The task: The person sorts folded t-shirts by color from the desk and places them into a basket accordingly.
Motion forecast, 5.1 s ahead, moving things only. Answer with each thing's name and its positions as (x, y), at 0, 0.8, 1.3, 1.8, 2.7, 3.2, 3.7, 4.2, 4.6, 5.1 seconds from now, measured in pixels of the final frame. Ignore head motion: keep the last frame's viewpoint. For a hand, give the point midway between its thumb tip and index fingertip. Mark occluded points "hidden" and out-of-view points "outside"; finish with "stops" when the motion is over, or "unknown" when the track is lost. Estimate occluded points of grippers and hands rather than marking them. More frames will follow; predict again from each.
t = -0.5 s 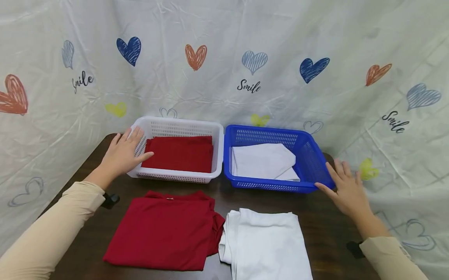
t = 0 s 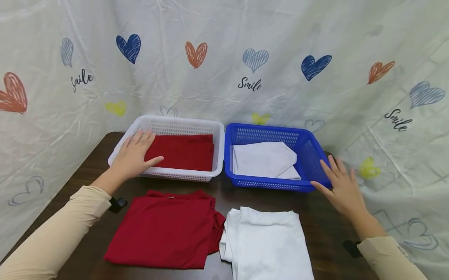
left hand: (163, 146) (176, 154) (184, 159) unknown
right hand: (324, 172) (315, 177) (309, 181) (304, 184) (299, 193) (296, 201) (295, 206) (298, 212) (296, 218) (296, 222)

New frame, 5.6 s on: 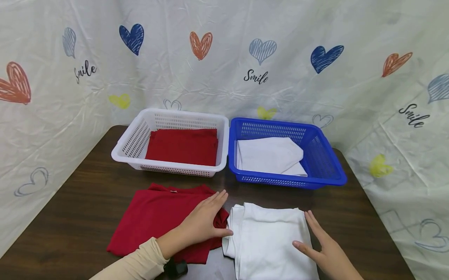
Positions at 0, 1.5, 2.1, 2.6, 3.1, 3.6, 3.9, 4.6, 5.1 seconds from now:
left hand: (236, 214) (239, 221) (242, 218) (246, 220) (250, 223) (250, 227) (251, 231) (250, 230) (245, 218)
right hand: (306, 226) (312, 233) (307, 243) (305, 248) (305, 247) (305, 247) (305, 247) (304, 247) (303, 243)

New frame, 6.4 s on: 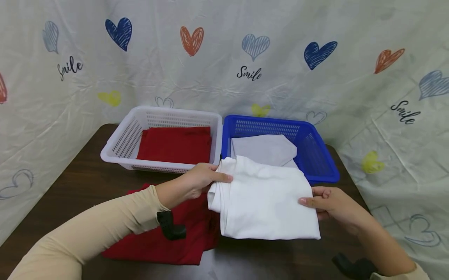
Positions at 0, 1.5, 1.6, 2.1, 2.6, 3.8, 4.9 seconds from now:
folded white t-shirt: (265, 200) (271, 139) (271, 137) (274, 129) (273, 128) (273, 149) (275, 155)
left hand: (238, 178) (248, 124) (249, 122) (253, 116) (253, 114) (253, 134) (255, 142)
right hand: (304, 199) (304, 137) (304, 135) (306, 129) (304, 126) (302, 144) (307, 152)

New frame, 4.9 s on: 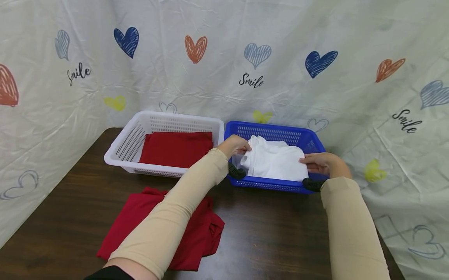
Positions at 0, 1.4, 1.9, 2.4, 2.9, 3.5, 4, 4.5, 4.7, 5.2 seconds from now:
left hand: (256, 147) (247, 144) (241, 144) (225, 148) (203, 160) (169, 173) (140, 183) (124, 193) (120, 196) (112, 205)
right hand: (308, 159) (306, 160) (301, 168) (287, 176) (280, 187) (262, 207) (246, 216) (243, 219) (242, 222) (239, 231)

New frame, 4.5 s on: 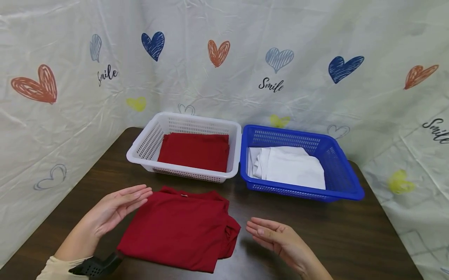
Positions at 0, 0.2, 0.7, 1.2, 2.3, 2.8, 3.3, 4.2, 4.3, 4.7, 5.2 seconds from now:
left hand: (146, 190) (142, 193) (133, 202) (129, 210) (143, 212) (147, 212) unknown
right hand: (260, 224) (259, 226) (256, 236) (253, 235) (234, 230) (225, 228) (216, 231) stops

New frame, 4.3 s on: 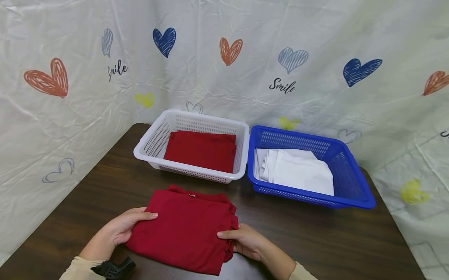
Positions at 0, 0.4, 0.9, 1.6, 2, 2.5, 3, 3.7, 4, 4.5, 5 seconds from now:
folded red t-shirt: (185, 229) (185, 229) (186, 229) (185, 229) (185, 230) (184, 228) (184, 226) (183, 221) (183, 214) (182, 202) (185, 185)
left hand: (164, 214) (164, 214) (164, 214) (164, 214) (162, 212) (159, 209) (156, 207) (153, 200) (154, 193) (151, 181) (153, 165)
right hand: (221, 231) (222, 231) (222, 231) (223, 231) (224, 230) (226, 227) (227, 225) (229, 218) (230, 214) (231, 200) (235, 185)

